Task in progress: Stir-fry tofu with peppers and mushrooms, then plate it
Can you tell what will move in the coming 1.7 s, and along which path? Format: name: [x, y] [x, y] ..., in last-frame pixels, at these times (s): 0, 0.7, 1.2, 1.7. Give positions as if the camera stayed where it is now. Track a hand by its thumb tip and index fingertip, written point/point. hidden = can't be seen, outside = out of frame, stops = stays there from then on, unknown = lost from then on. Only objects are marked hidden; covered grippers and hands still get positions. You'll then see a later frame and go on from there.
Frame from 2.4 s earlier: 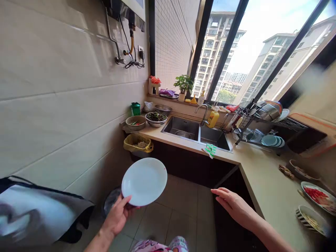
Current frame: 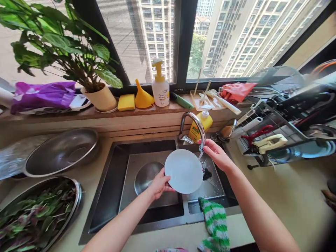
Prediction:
pale blue-white plate: [184, 171] [204, 160] [202, 167] [207, 164]
curved chrome faucet: [193, 120] [191, 127] stops
green and white striped dishcloth: [215, 223] [209, 164] [208, 172] [199, 164]
left hand: [173, 179]/[172, 169] [199, 166]/[198, 156] [199, 166]/[198, 154] [199, 158]/[197, 154]
right hand: [206, 148]/[202, 144] [205, 171]/[203, 166] [206, 177]/[204, 172] [197, 166]/[195, 160]

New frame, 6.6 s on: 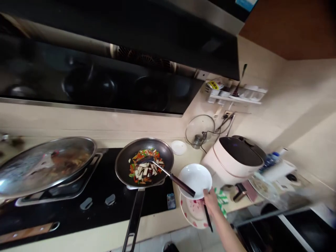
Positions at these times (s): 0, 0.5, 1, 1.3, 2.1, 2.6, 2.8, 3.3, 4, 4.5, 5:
pale blue-white plate: [195, 180] [184, 163] [178, 167] stops
black-handled spatula: [168, 174] [168, 174] [172, 177] [172, 189] [172, 154] [170, 151] [170, 163] [167, 172] [172, 158] [163, 156] [163, 195]
right hand: [203, 189]/[204, 183] [186, 168]/[188, 168] [184, 187]/[178, 178] [193, 200]/[177, 201] [177, 149]/[179, 149] [173, 150]/[174, 149] [175, 167]/[171, 163] [163, 172]/[154, 170] [174, 162]/[172, 157] [162, 161]/[159, 158] [174, 203]/[169, 207]

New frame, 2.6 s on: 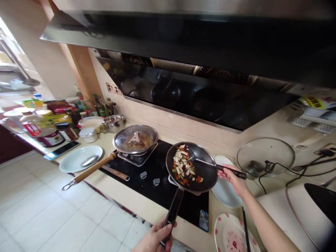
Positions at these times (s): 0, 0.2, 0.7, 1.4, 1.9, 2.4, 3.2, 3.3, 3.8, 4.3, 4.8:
black-handled spatula: [218, 167] [220, 181] [215, 188] [225, 176] [213, 169] [213, 211] [203, 192] [200, 179] [208, 185] [201, 204] [245, 235]
left hand: [172, 221]/[175, 227] [172, 222]/[174, 226] [172, 223]/[175, 228] [170, 225]/[174, 224] [170, 226]/[173, 226] [171, 228]/[173, 228] [169, 230]/[172, 228] [169, 229]/[172, 229] [169, 230]/[170, 231] [158, 206]/[158, 209] [157, 182]/[156, 179]
right hand: [223, 168]/[223, 166] [225, 188]/[220, 181] [211, 185]/[201, 179] [227, 182]/[224, 175] [211, 173]/[208, 168] [225, 229]/[217, 229] [216, 210]/[203, 207] [206, 191]/[195, 188] [213, 197]/[204, 191] [213, 240]/[202, 225] outside

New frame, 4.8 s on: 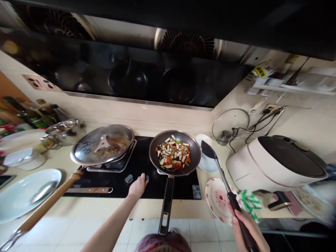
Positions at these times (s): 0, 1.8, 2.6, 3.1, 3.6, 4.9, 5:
black-handled spatula: [230, 194] hidden hidden [187, 178] stops
white salt container with flip lid: [24, 160] hidden outside [13, 186] [123, 192] [139, 177] [140, 177]
small white plastic spoon: hidden hidden [24, 147] [64, 168] [137, 206] [158, 178] [159, 178]

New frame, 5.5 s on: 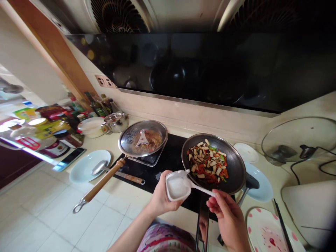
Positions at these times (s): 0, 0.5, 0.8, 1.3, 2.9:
white salt container with flip lid: [178, 186] [171, 187] [171, 187] [168, 187] [169, 190]
small white plastic spoon: [200, 188] [233, 166] [228, 164] [237, 160] [230, 165]
left hand: [181, 200]/[173, 174] [175, 197]/[166, 172] [175, 197]/[166, 173] [172, 198]/[162, 175] [172, 202]/[163, 178]
right hand: [218, 195]/[215, 192] [245, 170]/[244, 170] [242, 164]/[241, 165] [250, 165]/[250, 167] [247, 170]/[246, 170]

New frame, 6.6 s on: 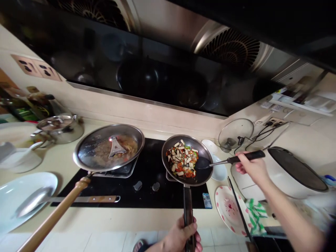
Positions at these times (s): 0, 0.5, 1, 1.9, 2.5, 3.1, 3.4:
black-handled spatula: hidden [208, 172] [209, 194] [230, 163] [225, 156] [206, 181] [213, 199]

